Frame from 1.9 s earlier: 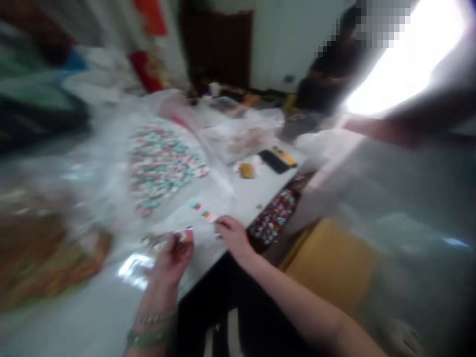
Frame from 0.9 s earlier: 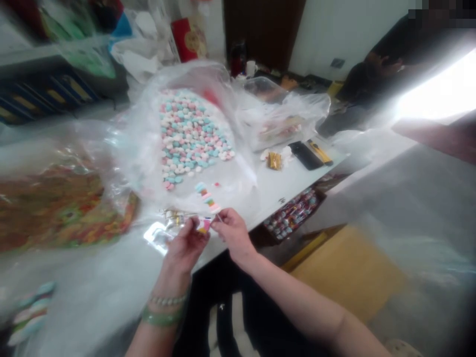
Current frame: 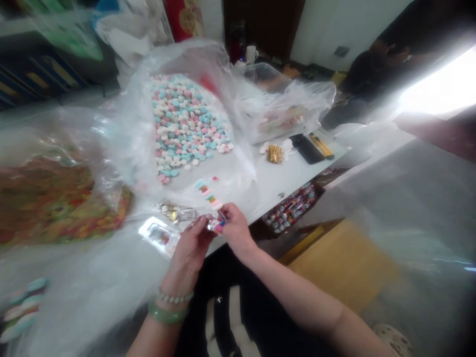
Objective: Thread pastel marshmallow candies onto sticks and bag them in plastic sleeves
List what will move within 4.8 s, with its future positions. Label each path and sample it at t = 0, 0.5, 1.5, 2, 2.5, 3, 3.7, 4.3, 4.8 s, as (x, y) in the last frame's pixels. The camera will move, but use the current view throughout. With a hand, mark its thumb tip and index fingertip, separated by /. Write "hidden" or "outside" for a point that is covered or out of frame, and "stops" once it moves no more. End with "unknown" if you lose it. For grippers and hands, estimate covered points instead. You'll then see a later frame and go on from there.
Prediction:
pastel marshmallow candy skewer: (209, 195) (209, 195) (221, 201) (210, 218) (205, 226) (201, 224) (193, 229) (187, 230) (189, 227)
clear printed plastic sleeve: (197, 218) (201, 214) (180, 211) (176, 213) (172, 215) (181, 213) (177, 218) stops
left hand: (206, 216)/(206, 216) (203, 215)/(204, 216) (180, 212)/(182, 214) (174, 215)/(179, 213) (179, 212)/(179, 213) (195, 217)/(191, 216) (187, 217)/(194, 217) (185, 222)/(187, 218) (186, 217)/(191, 219)
right hand: (214, 223)/(218, 215) (222, 213)/(223, 213) (234, 220)/(233, 222) (232, 229)/(226, 234) (235, 232)/(229, 242) (226, 237)/(220, 241) (216, 244)/(213, 245) (208, 244)/(210, 244) (215, 238)/(210, 243)

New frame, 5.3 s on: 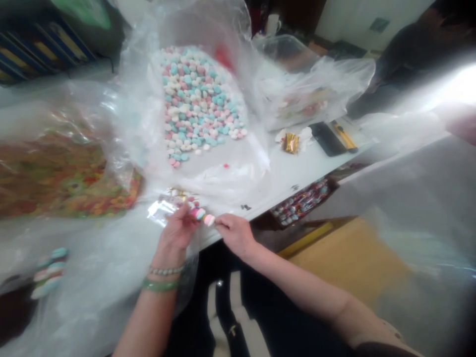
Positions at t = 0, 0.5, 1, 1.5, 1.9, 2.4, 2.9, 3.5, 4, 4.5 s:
pastel marshmallow candy skewer: (198, 213) (196, 213) (202, 211) (201, 211) (201, 210) (203, 208) (205, 206) (202, 208) (192, 205) (196, 202)
clear printed plastic sleeve: (182, 203) (182, 202) (188, 204) (191, 206) (190, 205) (193, 203) (196, 202) (195, 204) (188, 202) (195, 201)
left hand: (190, 202)/(192, 200) (182, 197)/(185, 199) (196, 199)/(199, 203) (198, 203)/(205, 205) (200, 201)/(201, 202) (206, 206)/(205, 204) (213, 211)/(212, 209) (205, 199)/(207, 202) (202, 201)/(203, 204) (214, 215)/(208, 213)
right hand: (219, 226)/(214, 229) (218, 227)/(213, 230) (223, 223)/(223, 222) (219, 225)/(217, 226) (219, 224)/(218, 224) (221, 224)/(219, 225) (222, 224)/(221, 225) (219, 223)/(220, 227) (214, 222)/(212, 224) (221, 224)/(212, 220)

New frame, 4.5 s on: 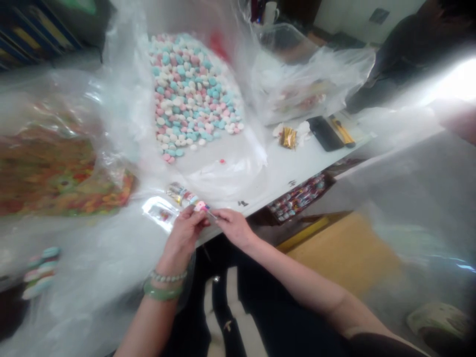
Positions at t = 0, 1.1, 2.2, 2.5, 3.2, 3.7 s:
pastel marshmallow candy skewer: (190, 198) hidden hidden hidden (113, 236) (129, 224)
clear printed plastic sleeve: (189, 197) hidden hidden hidden (113, 236) (129, 224)
gold twist tie: hidden hidden hidden hidden (171, 199) (189, 194)

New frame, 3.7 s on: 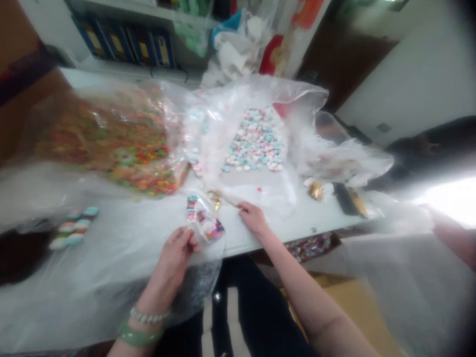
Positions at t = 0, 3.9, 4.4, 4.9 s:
clear printed plastic sleeve: (209, 222) (194, 234) (203, 224) (204, 221)
right hand: (242, 213)/(235, 211) (194, 269)/(200, 271) (211, 250)/(214, 254) (220, 224)/(221, 220)

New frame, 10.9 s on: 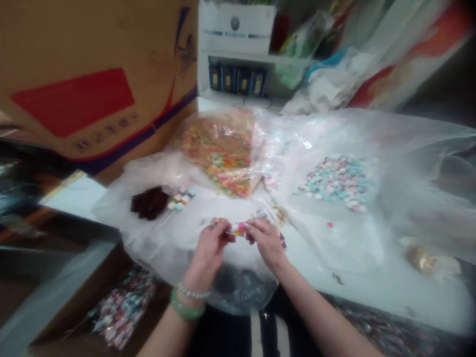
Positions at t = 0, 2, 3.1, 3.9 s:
clear printed plastic sleeve: (227, 228) hidden (213, 222) (215, 222)
pastel marshmallow candy skewer: (184, 199) (223, 236) (232, 237) (229, 239)
right hand: (250, 227)/(245, 232) (257, 262)/(254, 273) (258, 260)/(258, 266) (250, 264)/(252, 265)

